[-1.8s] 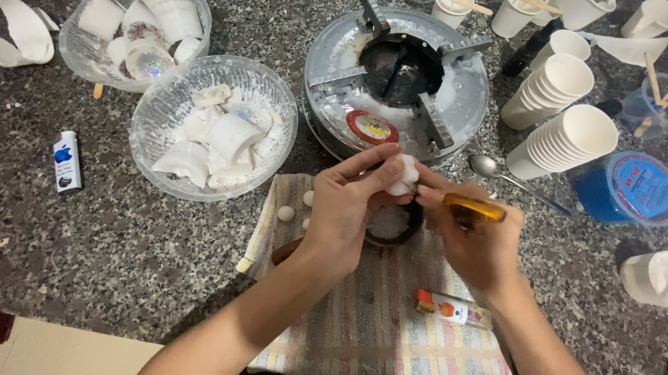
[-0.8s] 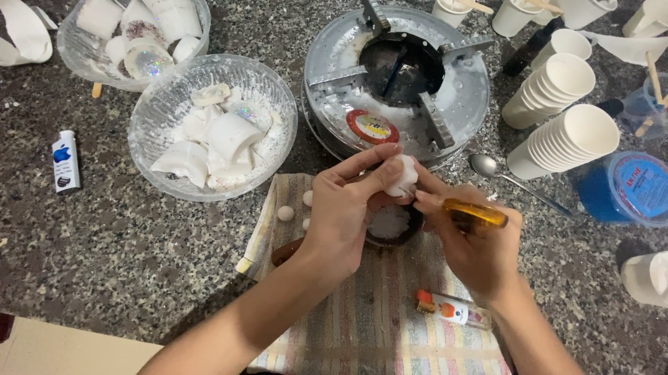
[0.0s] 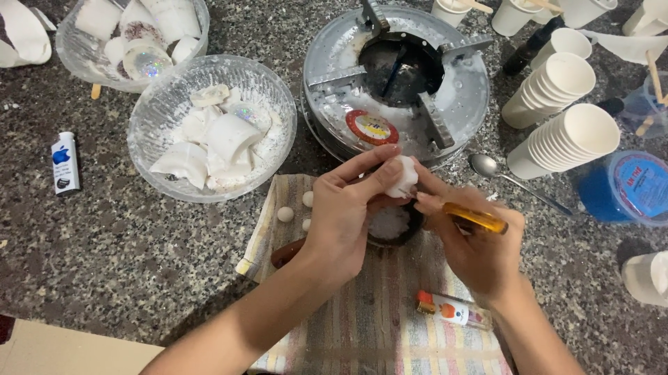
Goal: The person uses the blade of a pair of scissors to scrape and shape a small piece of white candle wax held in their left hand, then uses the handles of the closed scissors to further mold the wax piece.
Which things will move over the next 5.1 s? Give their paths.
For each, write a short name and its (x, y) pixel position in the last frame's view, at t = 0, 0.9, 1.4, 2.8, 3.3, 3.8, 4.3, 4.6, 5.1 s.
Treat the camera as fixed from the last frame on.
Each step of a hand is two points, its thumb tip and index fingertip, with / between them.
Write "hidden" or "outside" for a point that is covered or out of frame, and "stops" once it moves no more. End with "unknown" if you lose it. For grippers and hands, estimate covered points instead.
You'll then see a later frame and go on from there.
right hand: (424, 208)/(421, 196) (433, 202)/(425, 202) (426, 203)/(423, 192) (419, 207)/(414, 194) (430, 198)/(423, 189) (421, 212)/(418, 208) (423, 212)/(419, 206) (429, 206)/(427, 203) (425, 213)/(423, 210)

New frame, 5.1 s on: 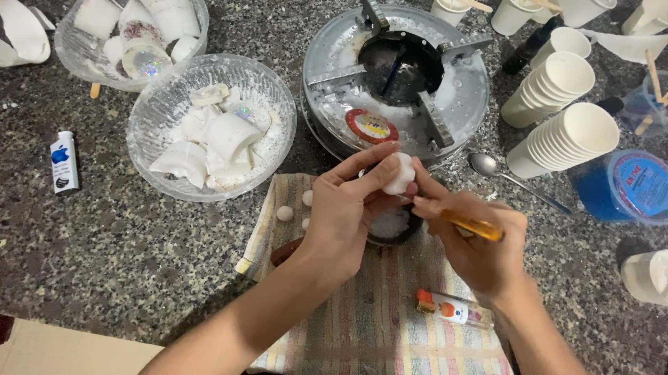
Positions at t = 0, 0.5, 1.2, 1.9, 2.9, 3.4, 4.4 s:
orange-handled scissors: (453, 219) (488, 210) (493, 191) (490, 210) (470, 206) (474, 206) (468, 209)
left hand: (396, 161)/(396, 146) (403, 174)/(397, 146) (410, 188)/(399, 146) (415, 196)/(402, 165) (399, 185)/(391, 155) (405, 186)/(400, 168) (404, 186)/(396, 159)
right hand: (424, 213)/(422, 210) (452, 199)/(465, 195) (457, 178)/(449, 176) (449, 199)/(435, 191) (436, 206)/(418, 193) (440, 200)/(427, 192) (433, 207)/(418, 193)

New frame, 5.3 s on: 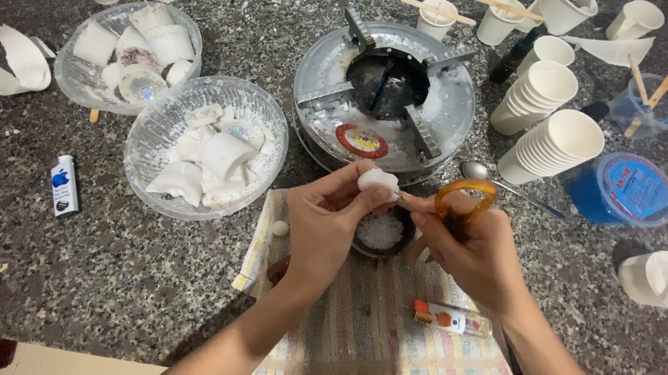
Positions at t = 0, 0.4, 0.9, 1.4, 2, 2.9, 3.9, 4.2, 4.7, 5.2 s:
small carved white wax piece: (378, 184) (379, 184) (375, 180) (383, 185) (380, 183) (378, 182) (387, 192) (388, 196) stops
orange-handled scissors: (449, 215) (450, 215) (445, 217) (458, 214) (452, 215) (448, 214) (458, 211) (456, 221) (442, 235) (443, 237)
left hand: (388, 191)/(381, 167) (389, 190)/(388, 178) (384, 185)/(380, 172) (392, 190)/(389, 177) (389, 187)/(388, 173) (388, 185)/(383, 185) (383, 184)/(396, 176) stops
right hand: (418, 214)/(402, 201) (420, 214)/(402, 201) (416, 218)/(397, 202) (425, 205)/(410, 197) (421, 210)/(408, 204) (416, 210)/(402, 200) (423, 218)/(413, 206) (421, 223)/(415, 205) (423, 228)/(409, 215) (423, 228)/(412, 216)

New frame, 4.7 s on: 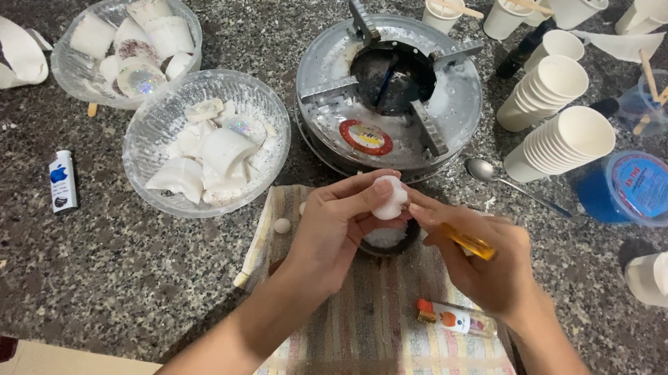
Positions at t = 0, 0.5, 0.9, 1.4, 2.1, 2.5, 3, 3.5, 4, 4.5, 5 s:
right hand: (428, 226)/(415, 213) (429, 226)/(418, 214) (428, 229)/(418, 227) (431, 224)/(419, 220) (424, 225)/(417, 223) (427, 224)/(417, 222) (430, 220)/(417, 214) (428, 216)/(414, 207) (423, 220)/(416, 210) (412, 225)/(411, 210) (428, 218)/(415, 212)

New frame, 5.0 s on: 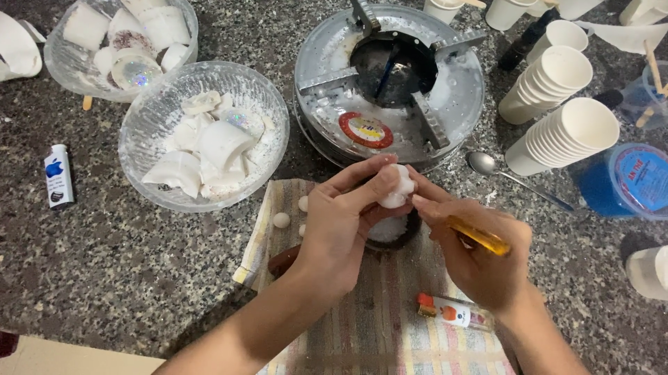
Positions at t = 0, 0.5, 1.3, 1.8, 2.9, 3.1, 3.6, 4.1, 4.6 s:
small carved white wax piece: (397, 185) (393, 180) (392, 188) (391, 186) (406, 168) (408, 173) (417, 184) (415, 193) (397, 177)
orange-handled scissors: (457, 226) (453, 222) (451, 206) (475, 208) (479, 196) (492, 198) (487, 204) (485, 206) (489, 193)
left hand: (393, 173)/(395, 161) (391, 168)/(390, 153) (397, 182)/(405, 171) (396, 188)/(394, 159) (412, 189)/(397, 155) (416, 193)/(397, 163) (423, 215)/(401, 182) (429, 221)/(422, 165) (416, 209)/(398, 163)
right hand: (431, 215)/(418, 209) (422, 221)/(412, 217) (432, 216)/(429, 207) (430, 207)/(438, 198) (450, 198)/(446, 188) (461, 191)/(459, 182) (454, 200)/(443, 186) (452, 199)/(438, 180) (470, 187)/(457, 168)

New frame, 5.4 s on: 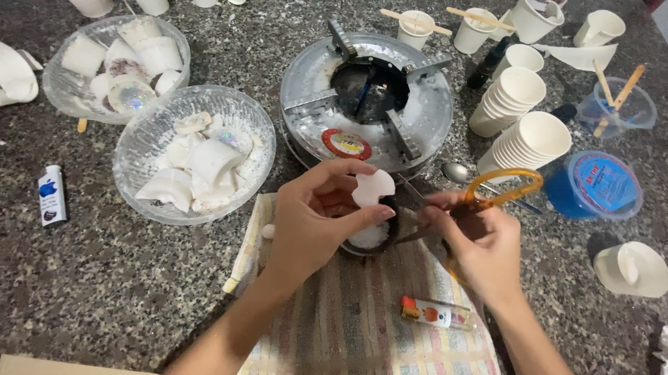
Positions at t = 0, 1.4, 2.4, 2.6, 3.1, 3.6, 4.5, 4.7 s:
small carved white wax piece: (373, 189) (384, 213) (397, 256) (399, 260) (391, 250) (401, 257) (385, 221) (382, 222)
orange-handled scissors: (457, 211) (470, 215) (483, 235) (484, 236) (493, 236) (488, 237) (462, 229) (456, 229)
left hand: (391, 213)/(375, 175) (394, 228)/(394, 198) (421, 262)/(405, 238) (419, 269)/(412, 244) (399, 240)/(394, 231) (418, 269)/(402, 248) (400, 234)/(396, 204) (398, 232)/(395, 205)
right hand: (432, 211)/(427, 205) (444, 209)/(442, 202) (475, 235)/(471, 249) (476, 244)/(474, 249) (491, 241)/(488, 251) (487, 245)/(479, 245) (432, 227)/(429, 220) (428, 228)/(425, 220)

